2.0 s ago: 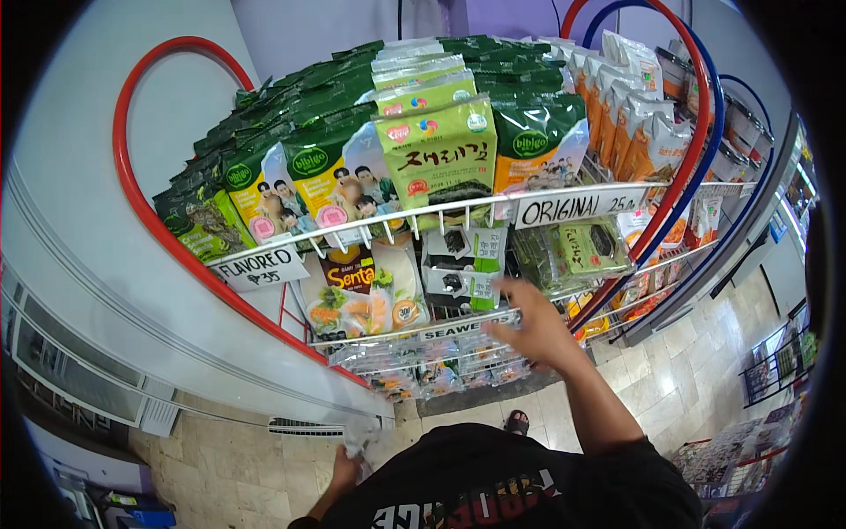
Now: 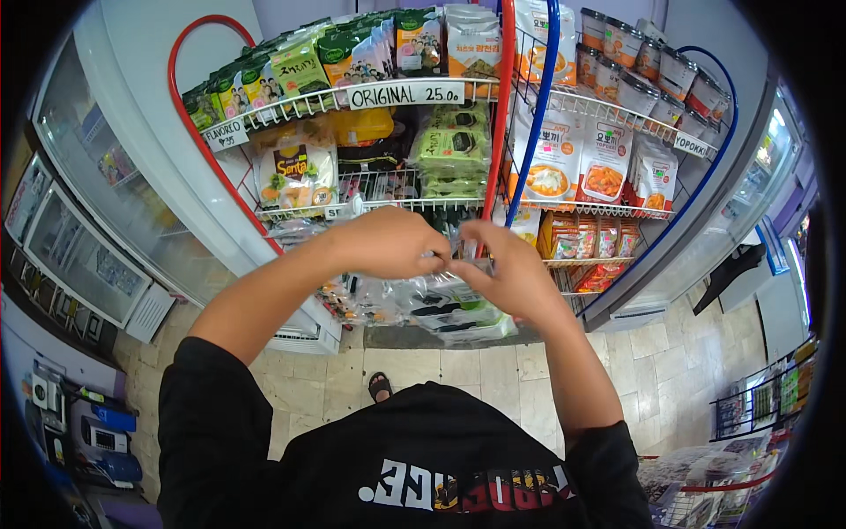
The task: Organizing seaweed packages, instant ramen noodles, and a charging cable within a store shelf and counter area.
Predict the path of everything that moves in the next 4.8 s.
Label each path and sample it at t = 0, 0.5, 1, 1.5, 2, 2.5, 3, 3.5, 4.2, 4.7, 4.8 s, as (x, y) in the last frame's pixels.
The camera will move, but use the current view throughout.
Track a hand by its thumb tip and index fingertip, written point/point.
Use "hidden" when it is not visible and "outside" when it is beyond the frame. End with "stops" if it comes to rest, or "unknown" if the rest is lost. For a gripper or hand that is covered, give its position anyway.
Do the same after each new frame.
crumpled clear plastic wrappers: (364, 290) (362, 293) (373, 307) (233, 264) hidden hidden hidden hidden hidden hidden (280, 285)
clear seaweed multipack wrapper: (452, 302) (443, 294) (441, 314) (507, 234) (389, 354) (322, 291) (280, 248) (327, 260) (345, 258) (322, 272) (326, 269)
white, black and green seaweed packet: (449, 288) (452, 274) (529, 254) (580, 239) (458, 332) (379, 299) (295, 199) (400, 8) (374, 18) stops
white, black and green seaweed packet: (456, 313) (445, 313) (482, 269) (508, 235) (396, 364) (346, 296) (313, 287) (353, 282) (362, 279) (348, 247) (355, 191)
white, black and green seaweed packet: (469, 332) (438, 338) (465, 348) (439, 229) (330, 376) (293, 305) (268, 294) (289, 288) (299, 288) stops
left hand: (430, 266)/(429, 262) (420, 245)/(417, 246) (423, 243)/(411, 246) (224, 209)/(222, 219) (360, 332)/(352, 333) (332, 286)/(323, 290) (306, 269)/(302, 267) (328, 265)/(321, 262) (336, 265)/(329, 266) stops
right hand: (460, 265)/(469, 232) (494, 252)/(498, 238) (458, 273)/(455, 263) (629, 228)/(617, 223) (486, 314)/(476, 302) (398, 332)/(387, 291) (349, 241)/(323, 210) outside (341, 142)/(328, 131) (372, 252)/(349, 230) (386, 196)/(348, 170)

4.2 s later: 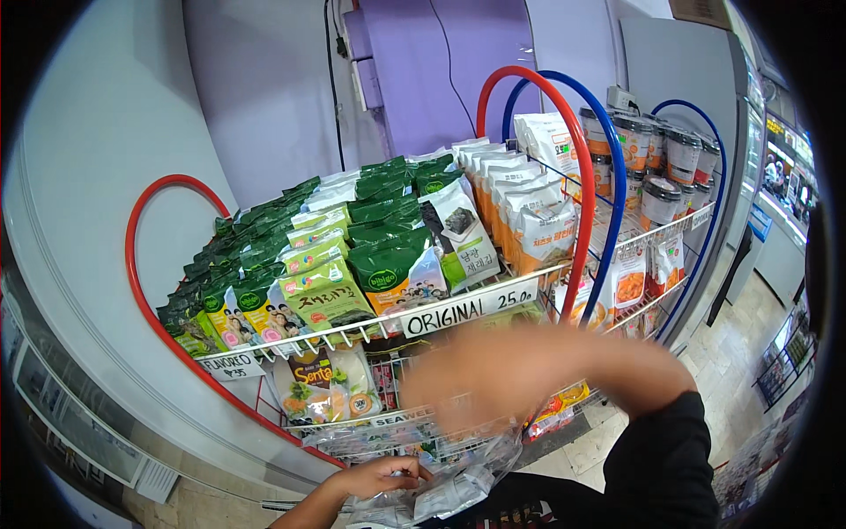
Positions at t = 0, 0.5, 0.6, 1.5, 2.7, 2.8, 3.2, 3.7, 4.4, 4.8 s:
crumpled clear plastic wrappers: hidden hidden (360, 516) (365, 513) hidden hidden (387, 514) (425, 495) (406, 495) (402, 493)
clear seaweed multipack wrapper: (436, 485) (416, 505) (419, 502) (428, 493) (394, 506) (389, 506) (466, 482) (463, 477) (449, 466) (430, 467)
white, black and green seaweed packet: (452, 491) (460, 494) (480, 464) (465, 233) (479, 223) stops
white, black and green seaweed packet: (379, 510) (382, 511) (382, 510) (381, 511) (401, 506) (417, 496) (497, 208) (469, 233) (502, 269) (483, 236)
left hand: (416, 483)/(408, 485) (415, 477)/(408, 480) (418, 478)/(411, 482) (413, 480)/(408, 487) (415, 492)/(429, 468) (425, 489)/(435, 471) (439, 491)/(448, 483) (440, 508)/(436, 500) (406, 471)/(430, 467) (392, 469)/(407, 460)
right hand: (450, 420)/(421, 402) (489, 493)/(452, 476) (516, 462)/(465, 445) (471, 202)/(450, 189) (432, 511)/(407, 482) (454, 502)/(428, 473) (535, 174)/(527, 133) (493, 217)/(479, 185) (539, 269)/(536, 170) (506, 226)/(491, 209)

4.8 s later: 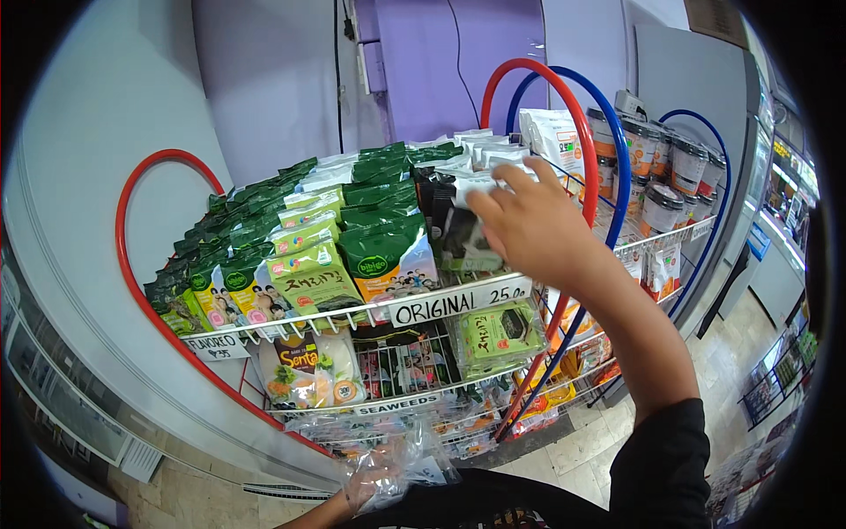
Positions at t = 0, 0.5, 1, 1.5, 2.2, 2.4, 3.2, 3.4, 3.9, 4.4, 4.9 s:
crumpled clear plastic wrappers: (381, 484) (382, 488) (364, 463) (364, 440) (310, 490) (326, 517) outside outside outside outside outside
clear seaweed multipack wrapper: (410, 459) (402, 465) (360, 452) (373, 425) (312, 478) (328, 509) outside outside outside outside outside
left hand: (371, 459)/(387, 451) (381, 463)/(383, 456) (368, 456)/(361, 430) (381, 464)/(368, 405) (297, 463)/(298, 444) (312, 490)/(315, 477) outside outside outside outside outside
right hand: (496, 218)/(481, 200) (497, 187)/(479, 170) (358, 477)/(354, 422) (364, 430)/(371, 409) (531, 338)/(508, 311) (518, 336)/(492, 320) (489, 475)/(477, 467) (475, 449)/(462, 437) (467, 415)/(465, 408) (472, 431)/(463, 421) (446, 422)/(443, 415)

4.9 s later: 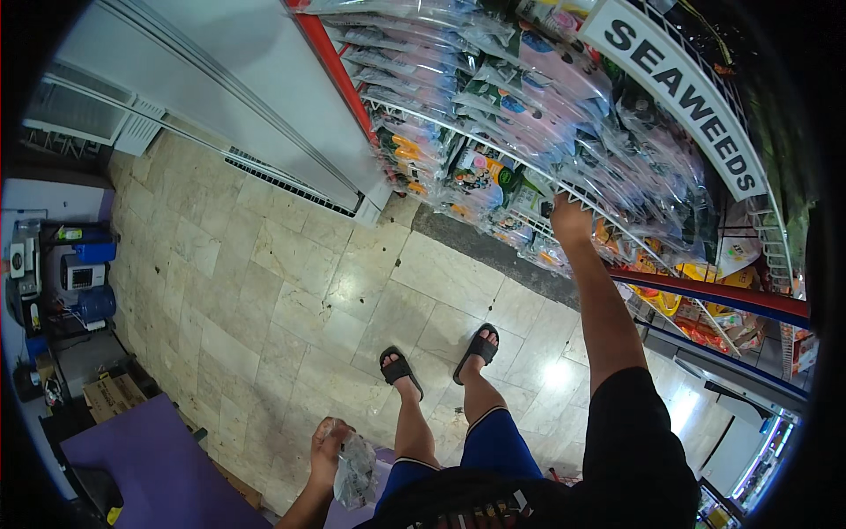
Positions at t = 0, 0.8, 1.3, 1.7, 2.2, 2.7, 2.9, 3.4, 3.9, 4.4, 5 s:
crumpled clear plastic wrappers: (354, 471) (331, 471) (147, 504) hidden hidden hidden hidden hidden hidden hidden (578, 466)
clear seaweed multipack wrapper: (356, 467) (334, 468) (146, 502) hidden hidden hidden hidden hidden hidden hidden (588, 466)
clear seaweed multipack wrapper: (535, 198) (393, 381) outside hidden hidden hidden hidden hidden hidden hidden hidden
white, black and green seaweed packet: hidden (344, 306) outside hidden hidden hidden hidden hidden hidden hidden hidden
white, black and green seaweed packet: hidden (418, 382) outside outside hidden hidden hidden hidden hidden hidden hidden
white, black and green seaweed packet: hidden (451, 455) outside outside hidden hidden hidden hidden hidden hidden hidden
left hand: (344, 429)/(345, 430) (374, 437)/(384, 403) (162, 516)/(118, 447) unknown
right hand: (558, 204)/(560, 191) (508, 471)/(512, 460) outside outside unknown

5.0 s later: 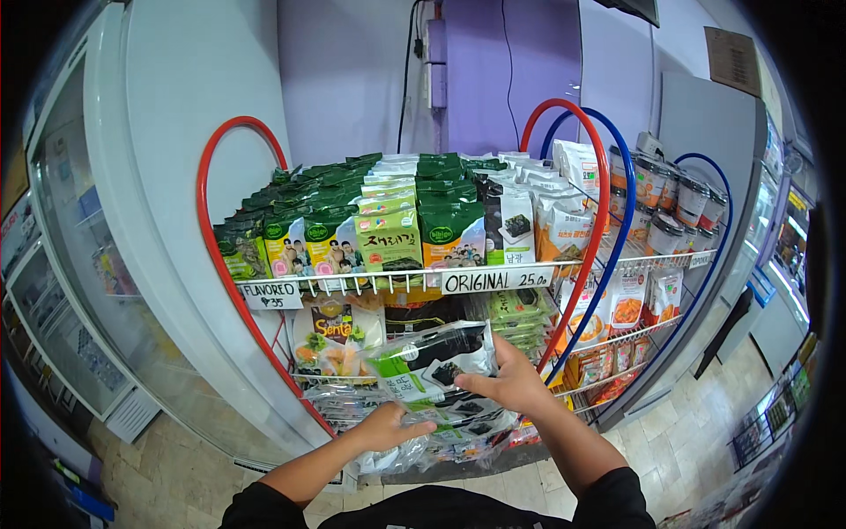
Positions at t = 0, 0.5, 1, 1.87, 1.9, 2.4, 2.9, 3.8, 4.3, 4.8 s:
crumpled clear plastic wrappers: (393, 454) (384, 447) (396, 457) (415, 469) (411, 470) (404, 466) (414, 449) (400, 454) (397, 438) (395, 445)
clear seaweed multipack wrapper: (395, 454) (387, 445) (399, 454) (415, 467) (412, 468) (405, 464) (415, 448) (401, 453) (398, 436) (396, 444)
clear seaweed multipack wrapper: (440, 384) (415, 381) (413, 394) (416, 403) (416, 401) (412, 398) (407, 377) (400, 394) (400, 379) (397, 391)
white, black and green seaweed packet: (434, 361) (489, 335) (514, 229) (507, 225) (506, 225) (511, 227) (511, 227) hidden hidden hidden
white, black and green seaweed packet: (456, 405) (435, 394) (436, 388) (435, 393) (433, 393) (429, 392) (458, 367) (511, 226) (504, 227) (503, 230)
white, black and green seaweed packet: (469, 427) (454, 426) (466, 421) (470, 419) (469, 417) (463, 418) (460, 411) (449, 398) (448, 382) (444, 394)
left hand: (433, 427)/(432, 403) (414, 415)/(417, 407) (416, 421)/(418, 407) (425, 428)/(425, 420) (424, 429)/(424, 420) (419, 427)/(419, 419) (445, 421)/(441, 387) (414, 422)/(404, 400) (417, 406)/(407, 386) (415, 415)/(404, 397)
right hand: (456, 381)/(461, 342) (509, 356)/(513, 318) (533, 231)/(524, 198) (519, 227)/(505, 180) (518, 228)/(503, 177) (511, 286)/(511, 230) (469, 396)/(468, 354) (513, 224)/(502, 194) (509, 240)/(502, 194) (505, 271)/(501, 208)

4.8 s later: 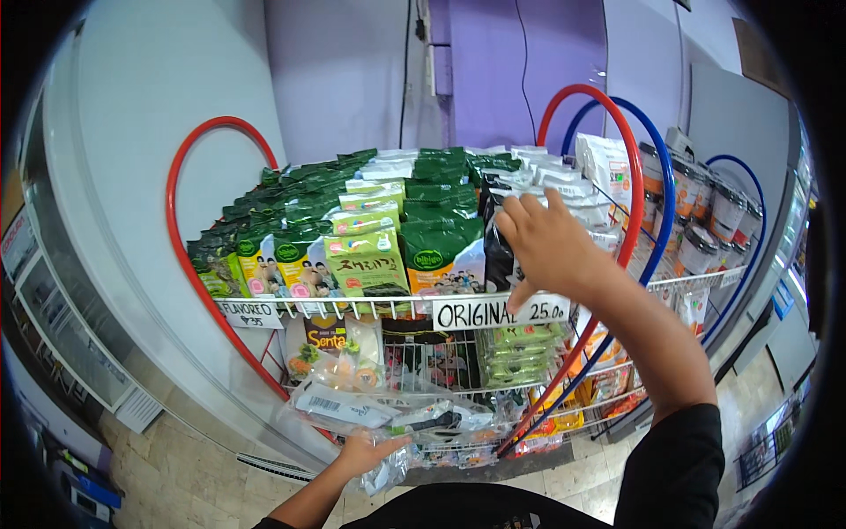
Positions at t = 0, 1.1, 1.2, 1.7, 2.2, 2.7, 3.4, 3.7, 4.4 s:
crumpled clear plastic wrappers: (383, 471) outside outside outside outside (97, 510) hidden hidden hidden
clear seaweed multipack wrapper: (385, 469) outside outside outside outside (97, 510) hidden hidden hidden
clear seaweed multipack wrapper: (390, 414) (278, 493) (254, 498) (200, 492) (143, 461) (88, 451) hidden hidden hidden
white, black and green seaweed packet: (512, 251) (517, 270) (517, 270) hidden hidden hidden hidden hidden hidden
white, black and green seaweed packet: (440, 421) (319, 487) (297, 492) (229, 485) (154, 474) (98, 457) hidden hidden hidden
left hand: (406, 442)/(398, 420) (303, 516)/(292, 498) (284, 522)/(273, 505) (222, 506)/(218, 494) (157, 494)/(153, 489) (85, 483)/(79, 471) unknown
right hand: (514, 295)/(512, 220) (283, 296)/(263, 233) (273, 266)/(266, 207) (203, 452)/(180, 426) (162, 456)/(150, 455) (106, 464)/(92, 457) unknown

